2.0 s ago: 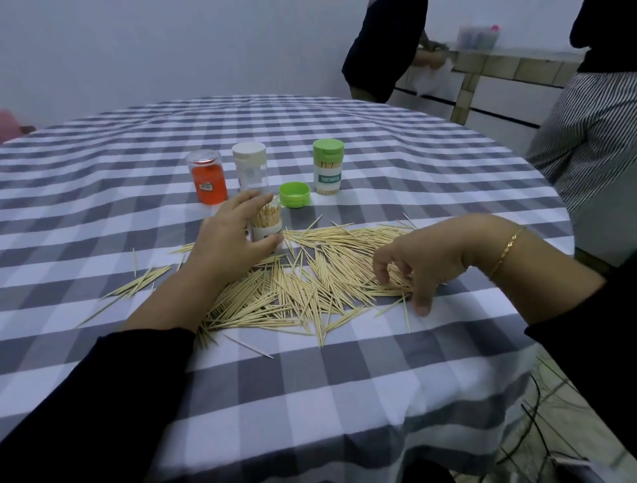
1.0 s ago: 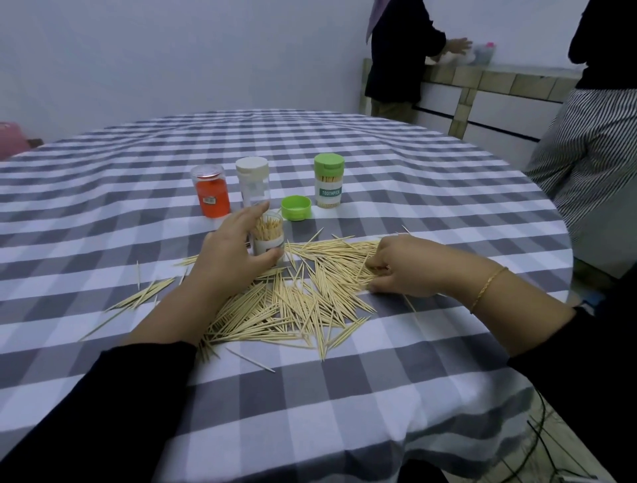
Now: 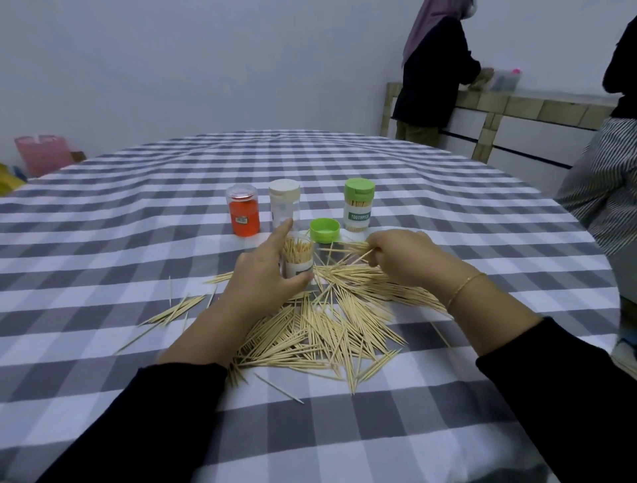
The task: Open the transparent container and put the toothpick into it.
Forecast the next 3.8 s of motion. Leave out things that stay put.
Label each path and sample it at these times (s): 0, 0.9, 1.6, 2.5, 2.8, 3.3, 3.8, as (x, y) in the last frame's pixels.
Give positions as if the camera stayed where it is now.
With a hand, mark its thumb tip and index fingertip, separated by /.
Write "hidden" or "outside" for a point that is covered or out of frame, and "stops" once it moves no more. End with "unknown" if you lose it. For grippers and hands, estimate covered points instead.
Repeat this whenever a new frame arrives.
bunch of wooden toothpicks: (358, 249) (330, 196) (303, 217) (286, 230) (292, 239) (289, 245) (286, 250)
left hand: (313, 272)/(288, 214) (315, 269)/(283, 212) (297, 234)/(279, 199) (294, 224)/(285, 203) (298, 232)/(298, 218) (310, 237)/(306, 216) (309, 265)/(300, 231)
right hand: (375, 248)/(366, 261) (327, 196)/(316, 203) (293, 223)/(280, 224) (280, 241)/(269, 242) (295, 236)/(286, 209) (292, 215)/(284, 191) (290, 234)/(278, 214)

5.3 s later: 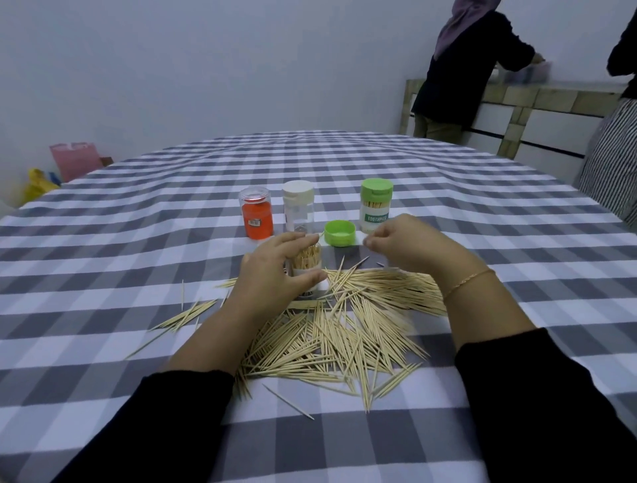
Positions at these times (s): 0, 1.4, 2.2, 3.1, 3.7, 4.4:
bunch of wooden toothpicks: hidden (347, 251) (344, 201) (311, 229) (308, 234) hidden
left hand: (325, 271)/(317, 230) (326, 272)/(317, 229) (331, 271)/(280, 208) (322, 265)/(297, 207) (317, 260)/(310, 207) (323, 270)/(290, 205)
right hand: (365, 239)/(366, 250) (365, 255)/(361, 258) (339, 199)/(331, 199) (303, 237)/(295, 232) (305, 234)/(309, 199) (318, 232)/(307, 206)

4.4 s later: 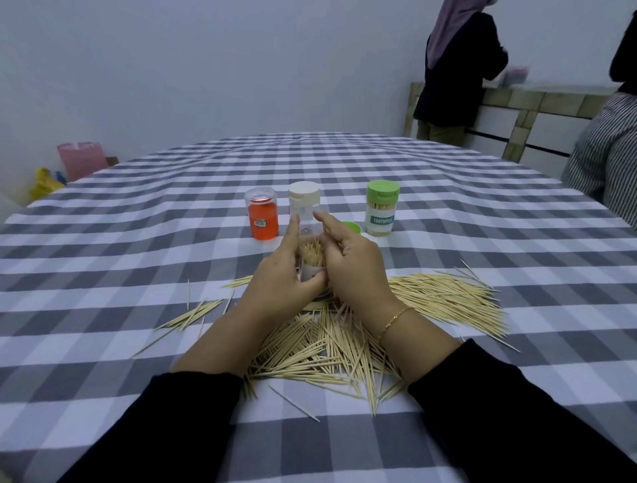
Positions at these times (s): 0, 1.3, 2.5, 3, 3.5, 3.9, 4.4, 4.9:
bunch of wooden toothpicks: hidden hidden hidden (364, 254) (362, 222) (362, 196) (331, 217) (324, 229)
left hand: (329, 271)/(296, 206) (328, 269)/(318, 220) (328, 269)/(313, 219) (328, 269)/(312, 220) (328, 270)/(309, 217) (332, 273)/(305, 215) (334, 272)/(303, 211) (335, 271)/(302, 210)
right hand: (324, 233)/(313, 206) (375, 238)/(381, 259) (394, 294)/(397, 284) (384, 257)/(386, 263) (355, 222)/(347, 226) (353, 199)/(344, 200) (324, 224)/(315, 226) (313, 235)/(304, 232)

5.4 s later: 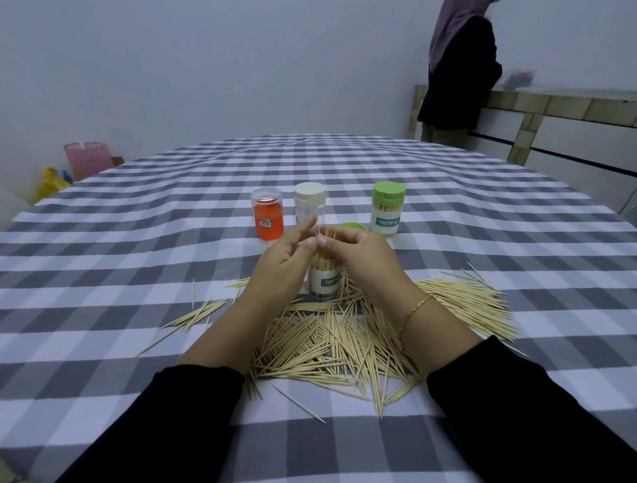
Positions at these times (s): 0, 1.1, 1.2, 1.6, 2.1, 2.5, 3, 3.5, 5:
bunch of wooden toothpicks: hidden hidden hidden hidden hidden hidden (380, 262) (371, 226) (330, 230)
left hand: (312, 238)/(315, 211) (328, 261)/(325, 239) (336, 263)/(323, 235) (334, 265)/(310, 225) (333, 265)/(310, 225) (334, 266)/(309, 227) (334, 265)/(309, 227) (335, 267)/(309, 227) (341, 267)/(329, 235)
right hand: (317, 240)/(313, 228) (317, 237)/(312, 226) (319, 232)/(313, 233) (381, 242)/(380, 252) (401, 312)/(416, 291) (406, 297)/(414, 281) (394, 270)/(399, 275) (366, 228)/(360, 234) (322, 238)/(315, 235)

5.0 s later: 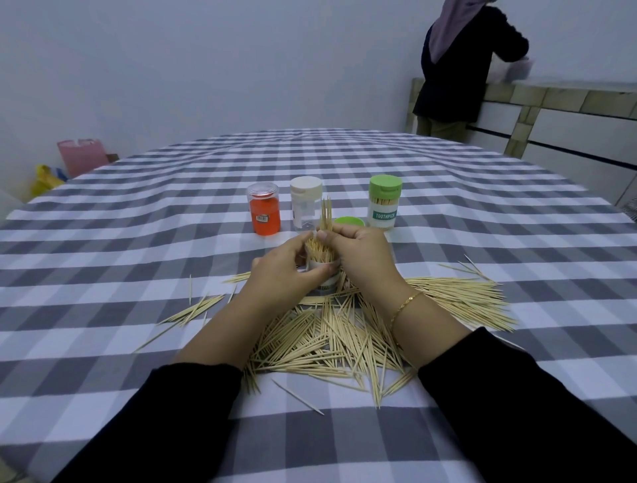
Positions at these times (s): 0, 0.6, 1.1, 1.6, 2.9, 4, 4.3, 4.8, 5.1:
bunch of wooden toothpicks: (326, 224) (324, 241) hidden hidden hidden hidden hidden hidden hidden
left hand: (338, 261)/(326, 229) (337, 265)/(322, 207) (334, 265)/(295, 202) (329, 265)/(297, 200) (335, 265)/(320, 212) stops
right hand: (319, 232)/(311, 229) (319, 230)/(322, 212) (320, 228)/(317, 210) (309, 232)/(298, 225) (350, 281)/(356, 272) (350, 275)/(334, 259) (363, 276)/(361, 261) (369, 294)/(370, 287) (367, 280)/(360, 272)

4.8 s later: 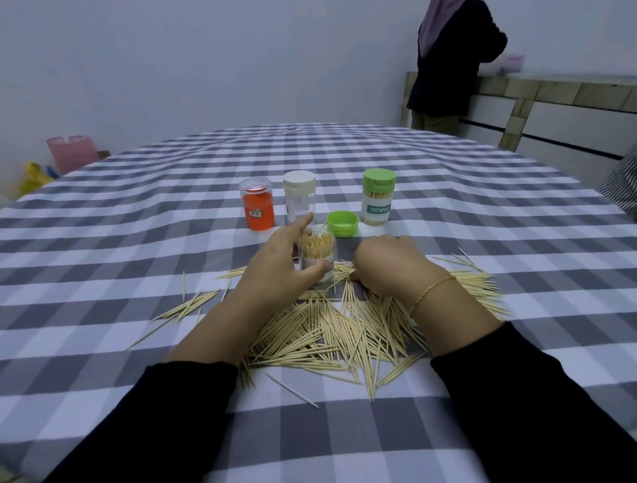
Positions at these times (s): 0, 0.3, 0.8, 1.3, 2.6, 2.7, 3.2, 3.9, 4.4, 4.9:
bunch of wooden toothpicks: (344, 270) (342, 270) (344, 251) (346, 232) (337, 214) (337, 213) (331, 221) (322, 240) hidden hidden
right hand: (364, 288)/(364, 280) (361, 274)/(355, 267) (351, 256)/(346, 256) (359, 239)/(357, 236) (327, 214)/(320, 214) (325, 216)/(319, 215) (320, 218)/(315, 223) (321, 214)/(312, 183) (313, 223)/(300, 211) (315, 228)/(311, 209)

